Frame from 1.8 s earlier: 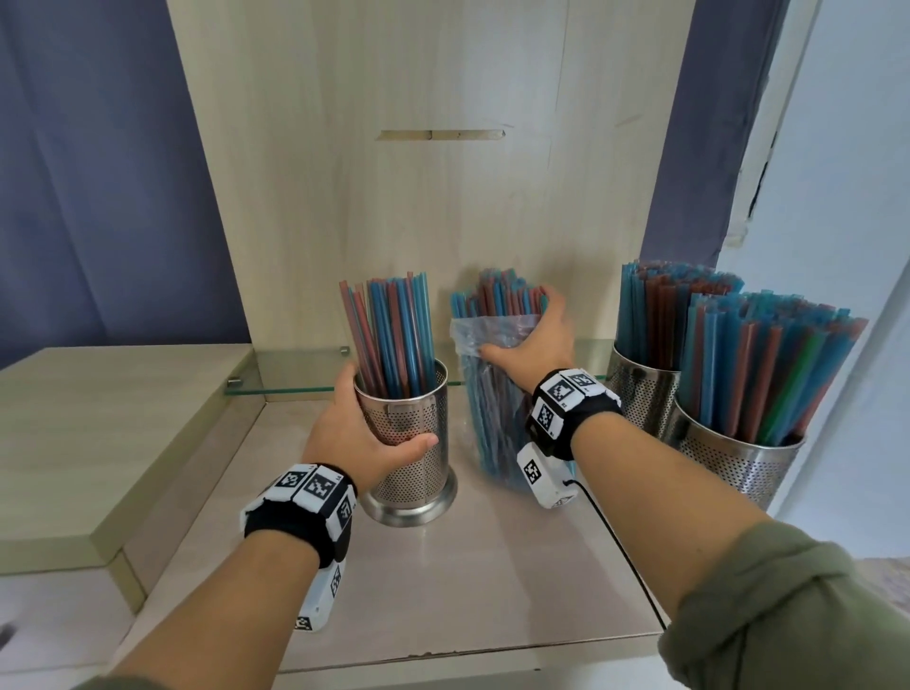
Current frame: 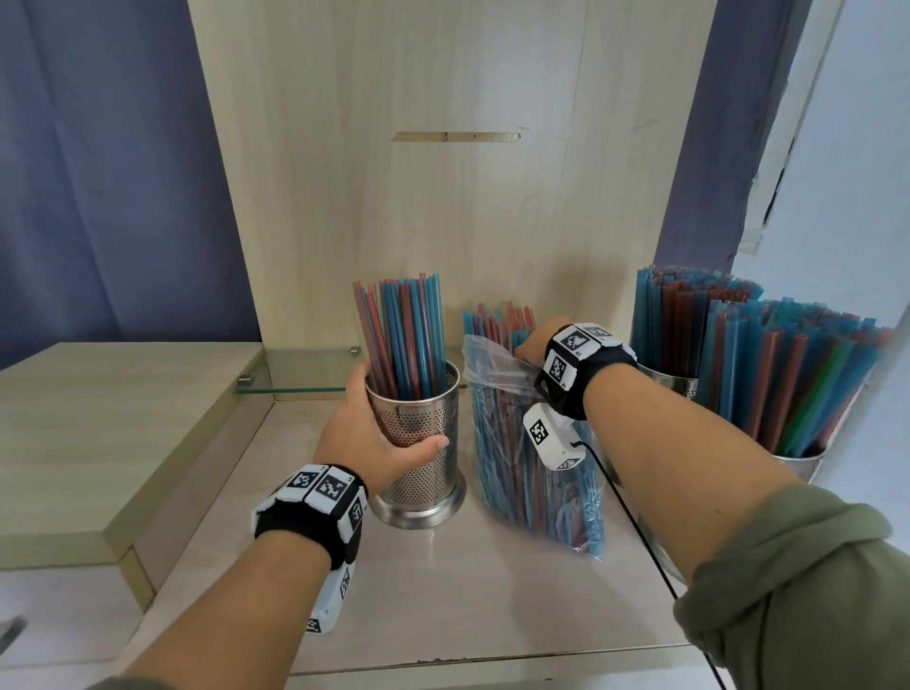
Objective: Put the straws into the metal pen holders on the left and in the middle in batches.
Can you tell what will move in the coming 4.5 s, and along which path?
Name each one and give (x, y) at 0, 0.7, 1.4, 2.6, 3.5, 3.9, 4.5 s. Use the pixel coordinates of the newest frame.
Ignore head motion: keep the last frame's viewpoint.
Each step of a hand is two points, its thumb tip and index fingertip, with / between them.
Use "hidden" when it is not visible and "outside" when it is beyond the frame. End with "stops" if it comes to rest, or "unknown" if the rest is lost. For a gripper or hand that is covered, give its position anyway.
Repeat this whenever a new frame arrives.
thick bunch of teal and red straws: hidden hidden (599, 209) (671, 461) (675, 462) (664, 461) (640, 467)
small bunch of blue and red straws: hidden hidden hidden hidden (499, 312) (492, 294) (456, 190)
left hand: (447, 445)/(381, 358) (445, 445)/(380, 359) (445, 445)/(383, 360) (520, 327)/(482, 329) (520, 310)/(505, 325) (508, 237)/(507, 259) (438, 35)/(431, 76)
right hand: (526, 373)/(528, 371) (513, 308)/(524, 315) (643, 63)/(654, 63) (635, 367)/(655, 349) (639, 376)/(663, 360) (624, 374)/(652, 360) (601, 381)/(623, 360)

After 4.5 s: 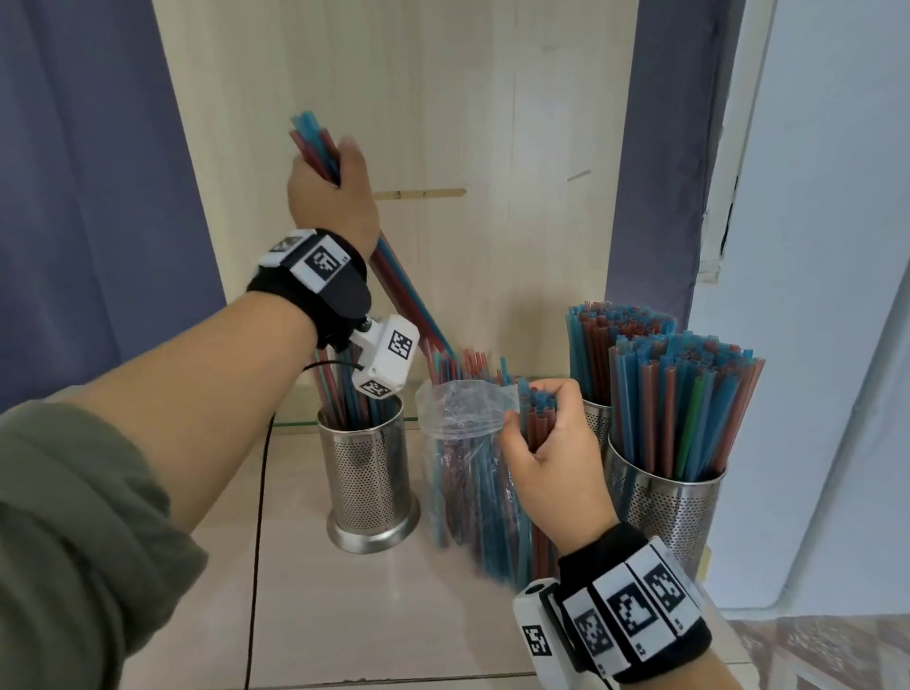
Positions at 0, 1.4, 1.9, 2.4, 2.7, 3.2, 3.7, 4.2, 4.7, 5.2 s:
clear plastic bag of straws: (472, 477) (472, 477) (472, 477) (472, 477) (472, 477) (472, 477) (472, 477) (472, 477) (472, 477) (473, 500)
thick bunch of teal and red straws: (537, 491) (503, 443) (430, 320) (374, 295) (371, 366) (369, 387) hidden hidden hidden hidden
small bunch of blue and red straws: (375, 249) (330, 387) hidden hidden hidden hidden hidden hidden hidden hidden
left hand: (344, 131)/(344, 161) (343, 378)/(282, 334) (366, 455)/(333, 399) (371, 457)/(332, 400) (365, 455)/(323, 398) (371, 455)/(328, 396) (375, 455)/(332, 397) (374, 456)/(328, 395) (371, 450)/(339, 401) (473, 392)/(466, 370)
right hand: (505, 412)/(524, 393) (482, 328)/(496, 311) (417, 213)/(434, 204) (359, 195)/(371, 190) (346, 290)/(359, 284) (343, 329)/(376, 297) (339, 353)/(425, 308) (345, 350)/(383, 353) (446, 456)/(468, 365) (469, 468)/(480, 420)

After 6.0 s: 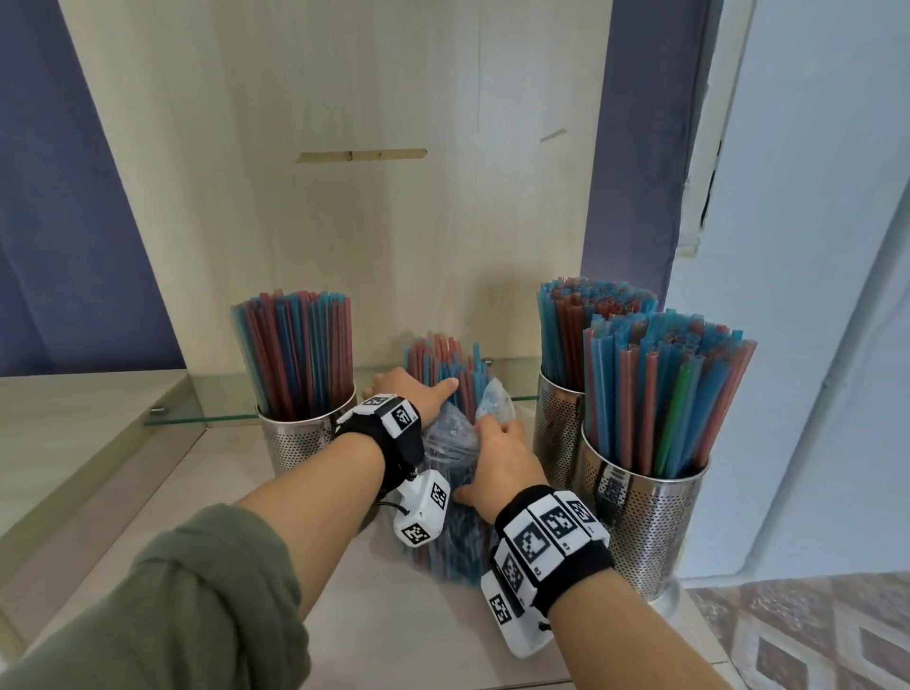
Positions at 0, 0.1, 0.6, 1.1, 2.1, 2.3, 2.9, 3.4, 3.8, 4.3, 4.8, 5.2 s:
clear plastic bag of straws: (458, 477) (456, 475) (448, 473) (443, 473) (396, 497) stops
bunch of mostly red straws: hidden (429, 366) (431, 351) (417, 339) (313, 245) (262, 212) (171, 330) (215, 459) (232, 483) (230, 479) (238, 472) (234, 478)
bunch of teal and green straws: hidden hidden hidden hidden hidden hidden (440, 352) (460, 325) (454, 329) (446, 358) (436, 354) (432, 324)
left hand: (458, 372)/(403, 385) (446, 367)/(400, 375) (457, 358)/(446, 366) (437, 318)/(437, 333) (297, 163)/(315, 168) (241, 123)/(263, 131) (167, 217)/(185, 237) (234, 349)/(247, 366) (247, 378)/(261, 405) (240, 374)/(248, 415) (248, 369)/(257, 407) (247, 371)/(254, 409)
right hand: (455, 493)/(476, 432) (460, 490)/(478, 430) (460, 485)/(481, 430) (460, 479)/(483, 427) (461, 360)/(466, 362) (407, 373)/(450, 365) (417, 362)/(433, 367) (443, 325)/(448, 321) (442, 280)/(445, 307) (449, 294)/(437, 330) (396, 344)/(419, 323) (404, 286)/(412, 288)

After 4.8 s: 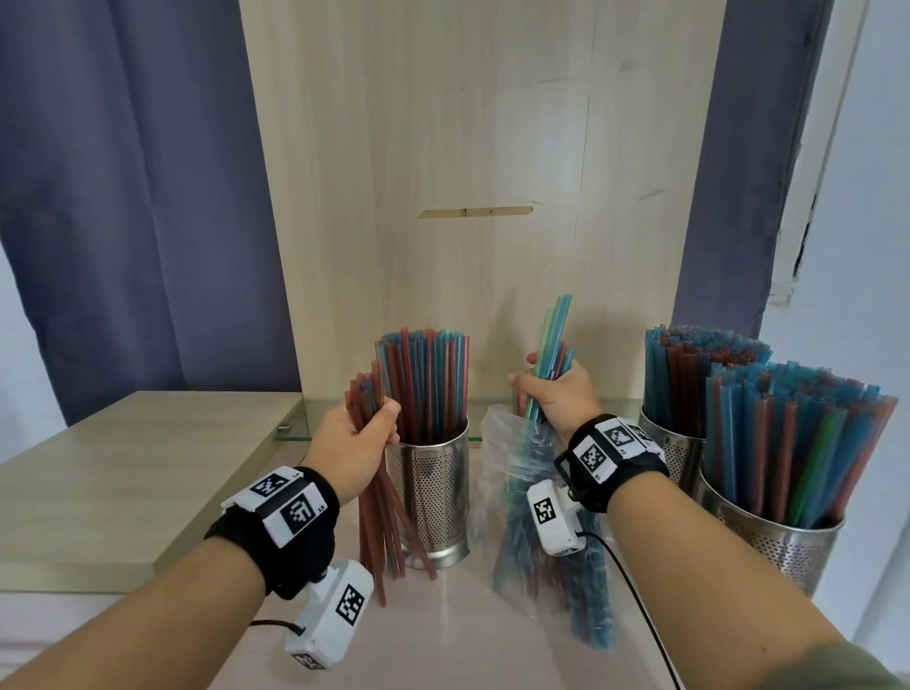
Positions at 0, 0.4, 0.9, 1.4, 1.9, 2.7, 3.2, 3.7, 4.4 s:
bunch of mostly red straws: (380, 487) (378, 492) (313, 442) (252, 444) (236, 457) (269, 458) (284, 421) (292, 309) (355, 369)
bunch of teal and green straws: (540, 391) (540, 364) (577, 210) (457, 315) (437, 368) (427, 394) hidden hidden hidden
left hand: (390, 396)/(396, 430) (390, 398)/(396, 431) (306, 340)/(318, 370) (245, 333)/(252, 359) (236, 351)/(245, 380) (265, 354)/(278, 379) (288, 319)/(295, 344) (269, 197)/(272, 213) (374, 302)/(369, 310)
right hand: (506, 380)/(527, 362) (520, 328)/(525, 330) (553, 146)/(571, 159) (431, 274)/(442, 279) (413, 354)/(434, 354) (372, 469)/(424, 401) (365, 468)/(424, 418) (360, 471)/(423, 419) (362, 472)/(431, 417)

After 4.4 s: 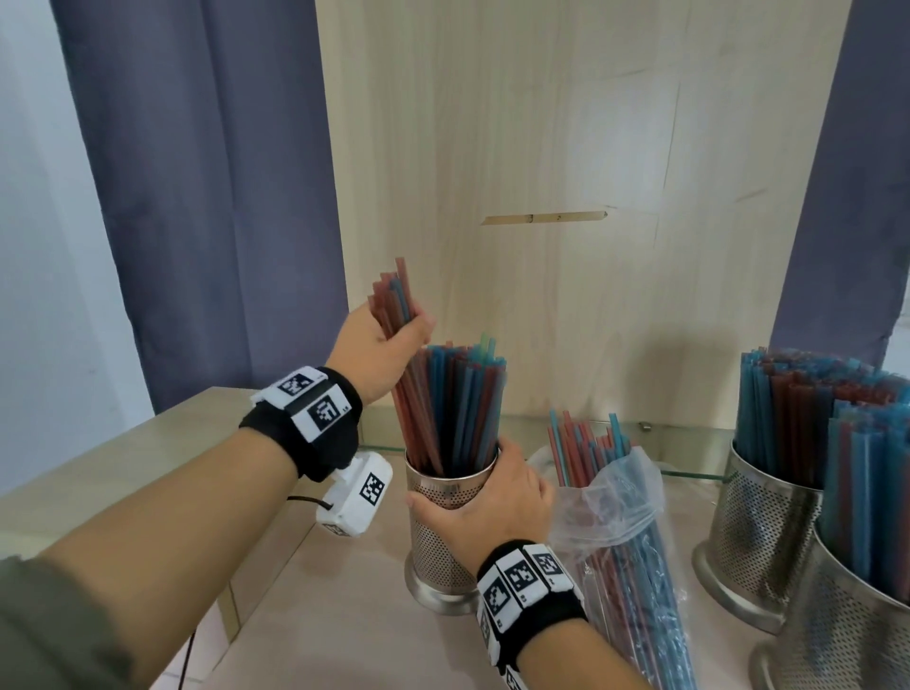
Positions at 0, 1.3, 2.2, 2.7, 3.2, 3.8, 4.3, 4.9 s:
clear plastic bag of straws: (619, 562) (619, 562) (619, 562) (599, 574) (566, 536) stops
bunch of mostly red straws: (409, 381) (411, 423) hidden hidden hidden hidden hidden hidden
left hand: (432, 313)/(427, 321) (442, 522)/(415, 415) (465, 546)/(422, 427) stops
right hand: (412, 491)/(486, 436) (408, 490)/(475, 450) (604, 445)/(587, 444) (556, 472)/(645, 443) (553, 472)/(626, 437) (587, 403)/(598, 374) (601, 498)/(618, 509) (571, 459)/(611, 462)

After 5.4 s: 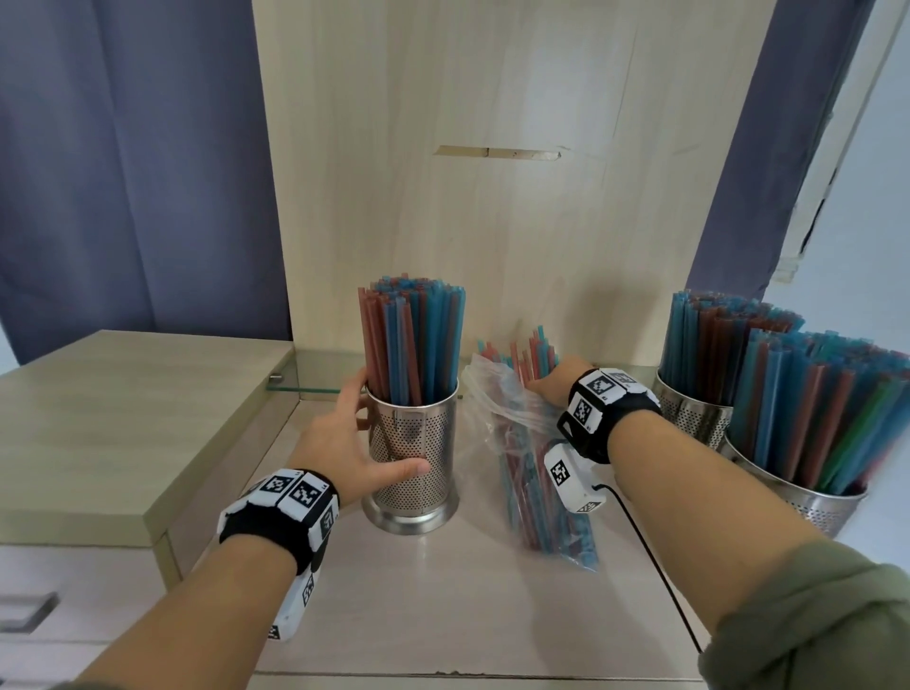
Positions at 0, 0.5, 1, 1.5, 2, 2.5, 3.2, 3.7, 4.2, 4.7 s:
bunch of red and blue straws: (540, 363) (556, 351) (564, 348) (674, 237) (770, 284) (593, 428) (616, 458) stops
thin bunch of red and blue straws: hidden hidden (519, 457) (519, 457) (519, 457) (519, 457) (519, 457) (532, 452) (519, 424) (523, 405)
left hand: (429, 472)/(378, 363) (428, 471)/(376, 359) (429, 469)/(375, 360) (428, 471)/(373, 360) (430, 470)/(372, 360) (433, 469)/(372, 358) (468, 383)/(412, 324) (554, 404)/(491, 384) (540, 404)/(515, 405) (549, 392)/(518, 396)
right hand: (513, 384)/(542, 393) (538, 363)/(559, 369) (566, 297)/(564, 300) (674, 166)/(680, 180) (777, 205)/(774, 224) (567, 356)/(573, 362) (595, 394)/(603, 397) (603, 404)/(614, 403) (603, 401)/(618, 404) (593, 401)/(610, 395)

